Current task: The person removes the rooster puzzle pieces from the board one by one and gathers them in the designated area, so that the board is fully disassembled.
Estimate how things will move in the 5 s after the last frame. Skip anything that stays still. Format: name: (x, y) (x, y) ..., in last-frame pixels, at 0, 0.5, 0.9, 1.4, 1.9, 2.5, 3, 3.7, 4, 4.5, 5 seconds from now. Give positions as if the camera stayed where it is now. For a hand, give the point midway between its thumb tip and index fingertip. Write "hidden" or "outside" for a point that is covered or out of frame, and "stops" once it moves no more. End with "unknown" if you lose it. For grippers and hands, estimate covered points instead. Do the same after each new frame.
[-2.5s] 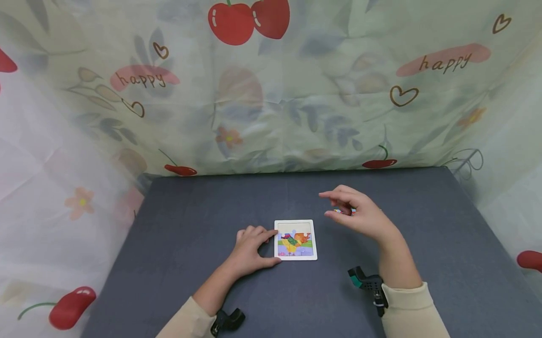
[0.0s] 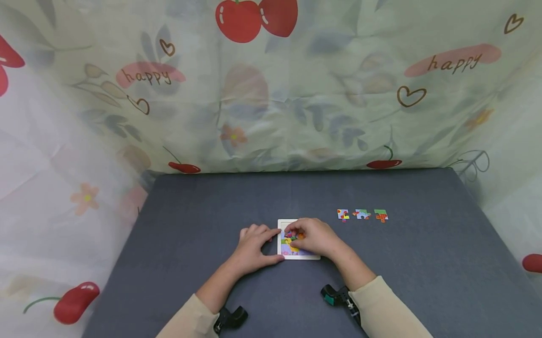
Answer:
blue, purple and green puzzle piece: (288, 237) (288, 234) (295, 221) (311, 212) (330, 211) (344, 216) (350, 223) (345, 230) stops
right hand: (287, 236) (289, 230) (297, 218) (312, 210) (330, 209) (344, 214) (348, 221) (343, 226) (344, 226) (345, 220) (330, 218)

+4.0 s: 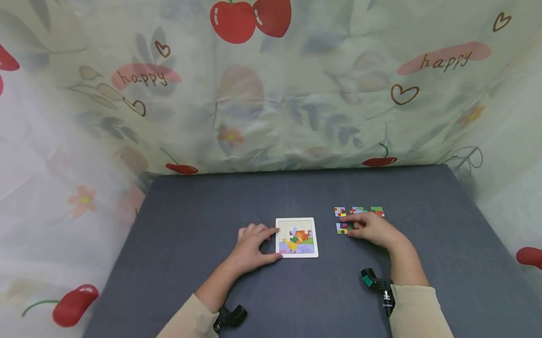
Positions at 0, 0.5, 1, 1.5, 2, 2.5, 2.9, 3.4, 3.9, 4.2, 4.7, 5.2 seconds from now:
right hand: (341, 224) (342, 218) (328, 216) (302, 228) (293, 234) (294, 232) (294, 231) stops

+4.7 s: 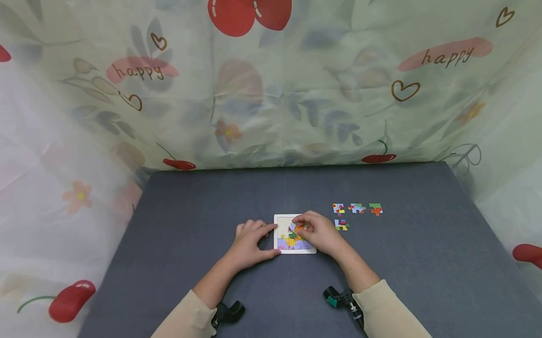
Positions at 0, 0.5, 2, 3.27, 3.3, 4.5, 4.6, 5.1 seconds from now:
multicolored puzzle piece with green wing: (294, 232) (294, 232) (293, 233) (293, 231) (293, 231) (313, 211) (319, 209) (342, 204)
right hand: (293, 225) (294, 225) (294, 228) (294, 225) (294, 225) (315, 207) (320, 206) (344, 200)

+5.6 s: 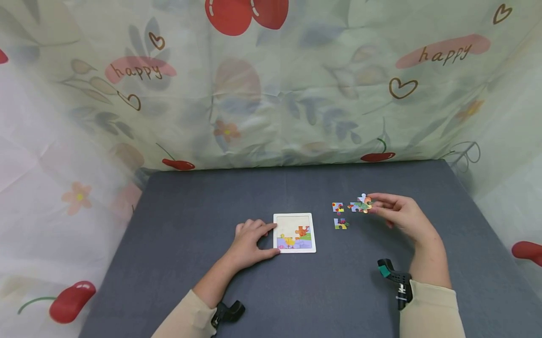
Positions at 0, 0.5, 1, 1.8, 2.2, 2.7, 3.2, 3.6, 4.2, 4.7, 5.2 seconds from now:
multicolored puzzle piece with green wing: (363, 204) (366, 215) (360, 222) stops
right hand: (364, 201) (366, 211) (360, 217) (360, 207) (353, 204) (327, 214) (307, 227) stops

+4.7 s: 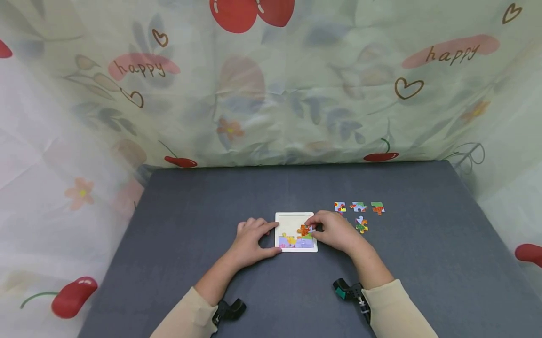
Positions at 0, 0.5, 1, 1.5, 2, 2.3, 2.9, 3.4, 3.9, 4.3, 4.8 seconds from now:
orange rooster tail puzzle piece: (306, 230) (306, 230) (306, 230) (306, 227) (318, 215) (334, 208) (362, 206) (379, 213) (383, 223) (382, 225) (381, 227)
right hand: (308, 228) (306, 228) (308, 228) (309, 225) (320, 214) (336, 207) (364, 202) (378, 208) (382, 216) stops

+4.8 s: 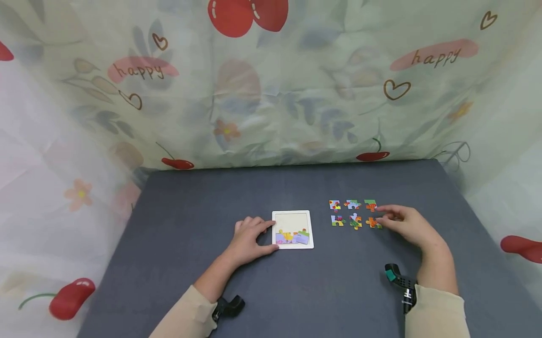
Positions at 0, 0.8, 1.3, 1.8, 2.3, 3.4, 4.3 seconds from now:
right hand: (372, 213) (329, 222) (308, 232) (303, 236) stops

